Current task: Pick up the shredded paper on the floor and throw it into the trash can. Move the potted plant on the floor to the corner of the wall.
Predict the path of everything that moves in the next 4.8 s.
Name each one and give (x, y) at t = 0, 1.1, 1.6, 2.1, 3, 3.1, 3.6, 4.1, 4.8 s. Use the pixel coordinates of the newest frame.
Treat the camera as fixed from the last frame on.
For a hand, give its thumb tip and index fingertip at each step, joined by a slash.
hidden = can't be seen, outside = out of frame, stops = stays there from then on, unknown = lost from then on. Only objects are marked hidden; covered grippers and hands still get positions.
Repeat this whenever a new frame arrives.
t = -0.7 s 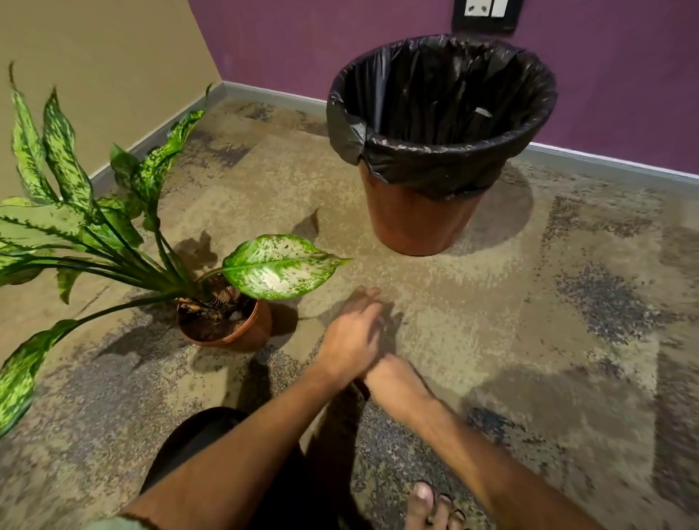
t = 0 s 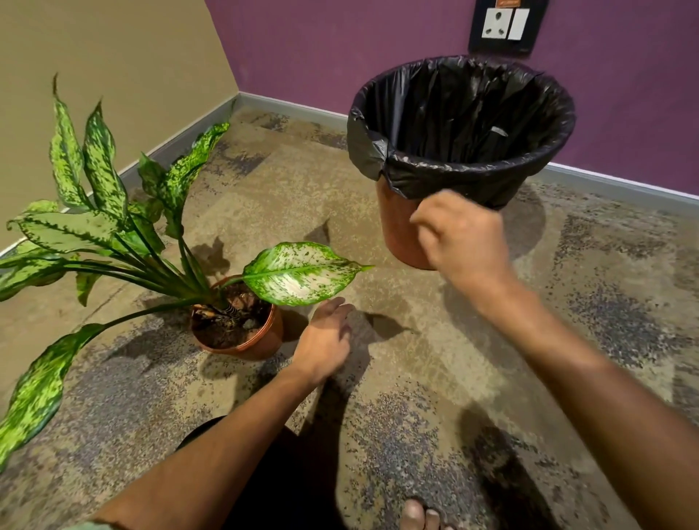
potted plant with variegated green leaves: (224, 308) (224, 308) (224, 308) (224, 308) (228, 306) (229, 306) (221, 307) (217, 303) outside
left hand: (346, 327)/(352, 306) (350, 365)/(327, 326) (310, 427)/(291, 366) (268, 392)/(200, 344) (251, 357)/(212, 306) (252, 354)/(206, 310) (254, 354)/(214, 313) (250, 351)/(210, 313) (52, 144)/(19, 121)
right hand: (423, 223)/(413, 219) (368, 296)/(362, 278) (328, 349)/(328, 299) (267, 375)/(273, 295) (263, 358)/(254, 292) (256, 357)/(251, 286) (245, 353)/(244, 296) (247, 353)/(241, 301) outside/(58, 58)

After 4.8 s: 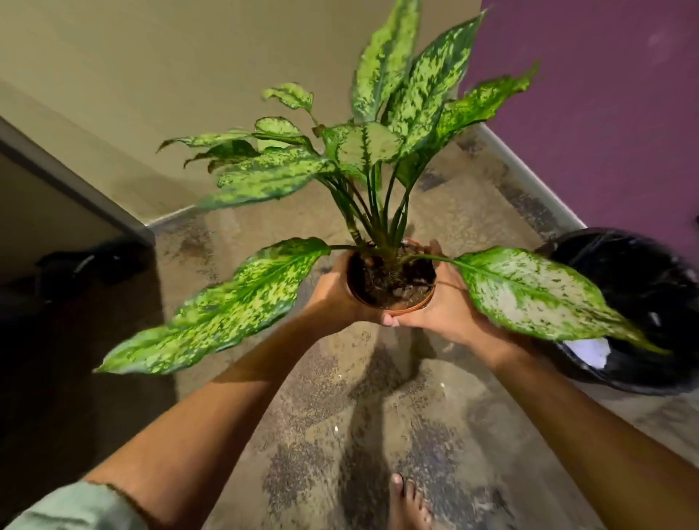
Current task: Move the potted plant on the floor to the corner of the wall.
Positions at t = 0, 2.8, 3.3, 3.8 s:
potted plant with variegated green leaves: (390, 262) (439, 109) (440, 106) (441, 98)
left hand: (396, 325)/(367, 258) (430, 147)/(427, 126) (424, 149)/(415, 134) unknown

